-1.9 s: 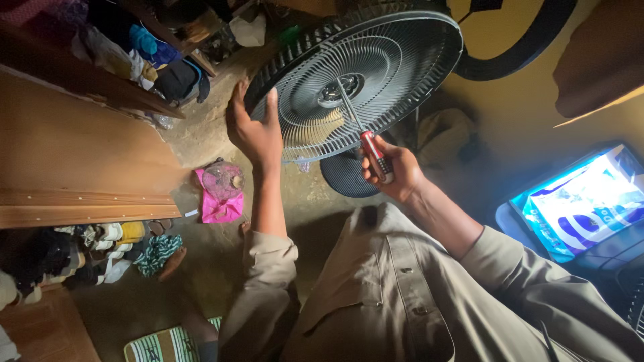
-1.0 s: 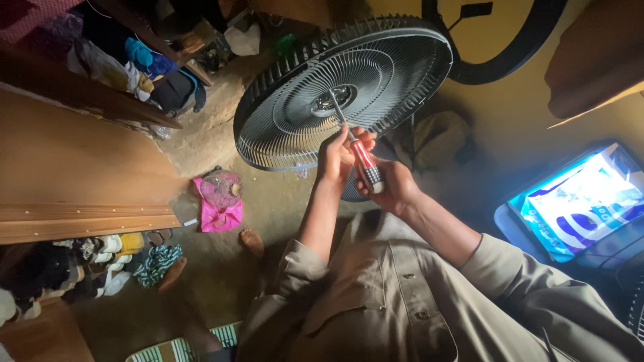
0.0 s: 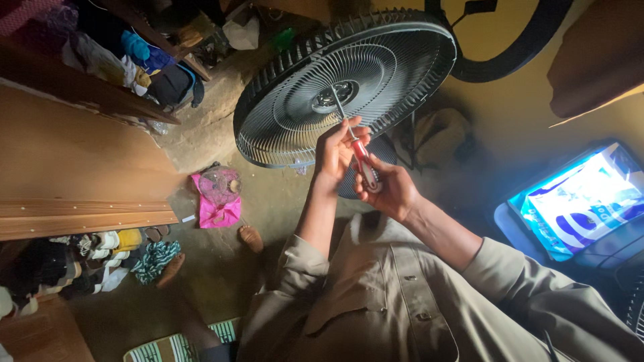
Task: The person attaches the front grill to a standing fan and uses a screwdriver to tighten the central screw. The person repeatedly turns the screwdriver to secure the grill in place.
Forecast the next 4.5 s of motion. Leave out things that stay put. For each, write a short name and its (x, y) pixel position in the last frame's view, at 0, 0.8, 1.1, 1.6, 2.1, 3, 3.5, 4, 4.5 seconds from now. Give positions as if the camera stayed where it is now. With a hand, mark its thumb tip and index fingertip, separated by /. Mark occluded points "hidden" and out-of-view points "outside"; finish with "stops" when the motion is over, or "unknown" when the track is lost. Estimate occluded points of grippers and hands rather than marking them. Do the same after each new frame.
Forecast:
left hand: (344, 125)/(356, 124) (338, 120)/(352, 120) (339, 118)/(348, 119) (336, 120)/(348, 118) (338, 119)/(344, 121) (338, 118)/(340, 117) (346, 116)/(345, 116) (350, 116)/(353, 115) (330, 150)/(334, 151)
right hand: (373, 158)/(359, 167) (372, 161)/(354, 172) (368, 157)/(354, 168) (370, 161)/(354, 166) (356, 164)/(354, 167) (346, 157)/(353, 152) (365, 147)/(351, 155) (365, 149)/(356, 155) (365, 149)/(360, 158)

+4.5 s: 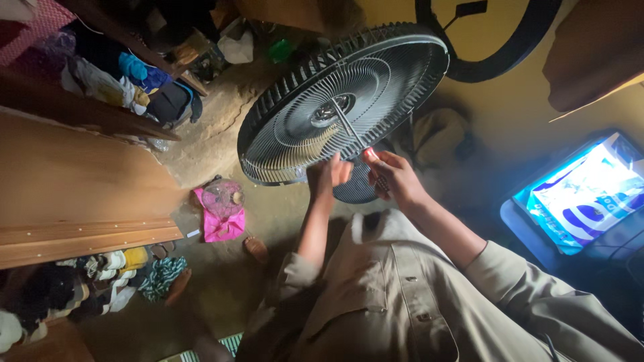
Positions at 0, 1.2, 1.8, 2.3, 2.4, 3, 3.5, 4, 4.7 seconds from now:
red-handled screwdriver: (364, 149) (363, 148) (361, 149) (363, 149) (362, 149) (363, 169) (383, 182) (416, 182) (443, 187)
black standing fan with grill: (334, 110) (335, 107) (335, 108) (335, 107) (336, 106) (339, 115) (315, 128) stops
left hand: (334, 155)/(338, 157) (274, 169)/(275, 165) (275, 169)/(274, 164) (276, 169)/(276, 165) (277, 169)/(276, 165) (275, 173)/(274, 170) (302, 182)/(307, 186) (427, 175)/(443, 181) (456, 172)/(462, 189)
right hand: (370, 154)/(365, 163) (370, 155)/(360, 163) (370, 156)/(358, 163) (377, 158)/(356, 162) (373, 158)/(357, 164) (362, 188)/(362, 156) (391, 204)/(383, 183) (443, 203)/(437, 186) (582, 191)/(578, 190)

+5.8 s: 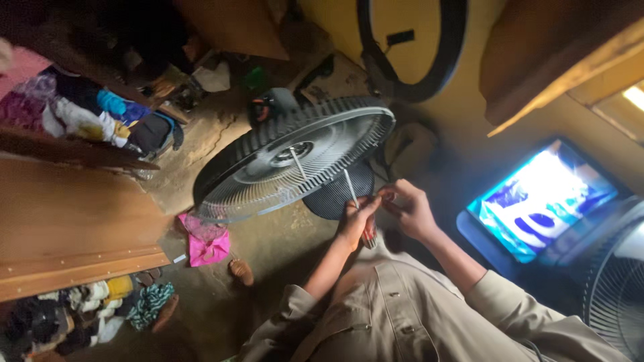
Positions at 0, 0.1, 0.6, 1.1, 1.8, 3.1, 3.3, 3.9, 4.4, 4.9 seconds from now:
red-handled screwdriver: (359, 210) (346, 212) (296, 230) (325, 251) (317, 246) (325, 242) (321, 239) (318, 215) stops
left hand: (377, 197)/(380, 207) (365, 201)/(366, 210) (311, 214)/(317, 211) (258, 217)/(262, 209) (265, 209)/(270, 209) (287, 207)/(284, 211) (289, 196)/(290, 200) (300, 173)/(302, 171) (288, 177)/(296, 176) (289, 177)/(295, 175)
right hand: (385, 203)/(383, 193) (370, 204)/(368, 195) (324, 250)/(315, 227) (350, 265)/(343, 252) (336, 266)/(334, 253) (349, 255)/(342, 253) (339, 258)/(334, 255) (324, 241)/(323, 235) stops

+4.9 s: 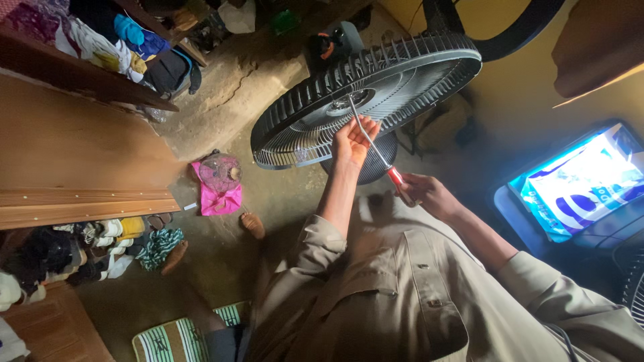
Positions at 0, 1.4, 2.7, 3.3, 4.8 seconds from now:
red-handled screwdriver: (386, 165) (377, 160) (380, 156) (378, 154) (370, 145)
left hand: (352, 120)/(360, 118) (356, 118)/(362, 120) (367, 126)/(368, 127) (363, 124)/(364, 130) (359, 130)/(367, 131)
right hand: (402, 186)/(394, 181) (390, 182)/(382, 179) (390, 171)/(389, 175) (391, 164)/(386, 173) (388, 152)/(377, 167)

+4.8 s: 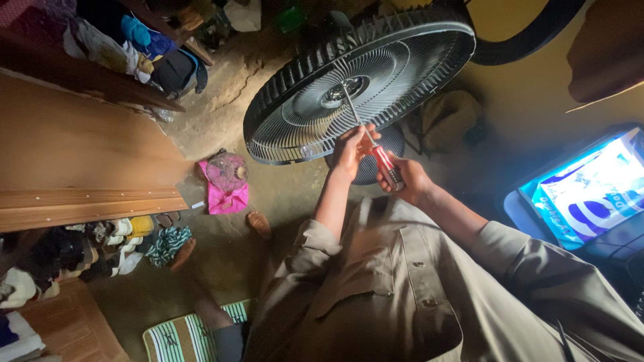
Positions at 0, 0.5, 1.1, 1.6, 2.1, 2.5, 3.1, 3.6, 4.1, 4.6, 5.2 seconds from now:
left hand: (361, 128)/(370, 129) (354, 122)/(359, 123) (352, 121)/(358, 121) (355, 119)/(357, 121) (353, 116)/(356, 119) (353, 115)/(355, 118) (353, 113)/(354, 115) (355, 110)/(356, 114) (353, 113)/(359, 113) (358, 110)/(361, 113) (360, 104)/(360, 109)
right hand: (391, 150)/(379, 165) (376, 160)/(372, 167) (379, 160)/(369, 168) (375, 160)/(370, 168) (373, 160)/(368, 165) (380, 155)/(374, 160) (371, 155)/(369, 164) (373, 152)/(368, 164) (380, 151)/(367, 161) (373, 155)/(375, 157) (375, 158)/(385, 145)

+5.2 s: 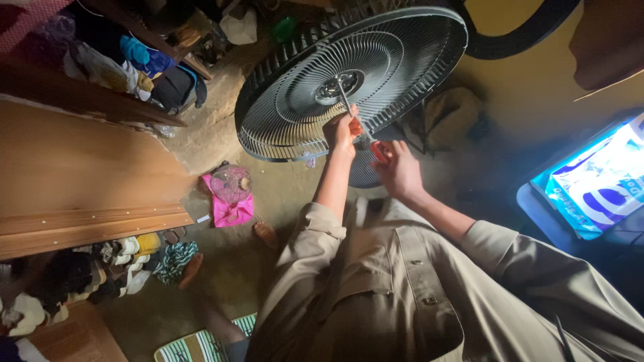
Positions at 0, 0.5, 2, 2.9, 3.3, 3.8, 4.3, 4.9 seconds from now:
red-handled screwdriver: (369, 137) (373, 134) (369, 141) (369, 142) (379, 137) (389, 149) (396, 166) (390, 173)
black standing fan with grill: (340, 86) (340, 86) (340, 86) (340, 86) (354, 82) (366, 96) (384, 106) (378, 112)
left hand: (355, 107)/(356, 112) (359, 105)/(359, 108) (344, 100)/(351, 103) (357, 107)/(364, 110) (372, 102)/(379, 103) (384, 119)/(389, 128) (393, 133)/(395, 148) (387, 135)/(391, 144)
right hand: (372, 160)/(381, 147) (382, 153)/(385, 145) (382, 153)/(372, 160) (377, 156)/(373, 160) (385, 154)/(390, 155) (391, 167)/(400, 165) (398, 173)/(397, 182) (391, 179)/(385, 184)

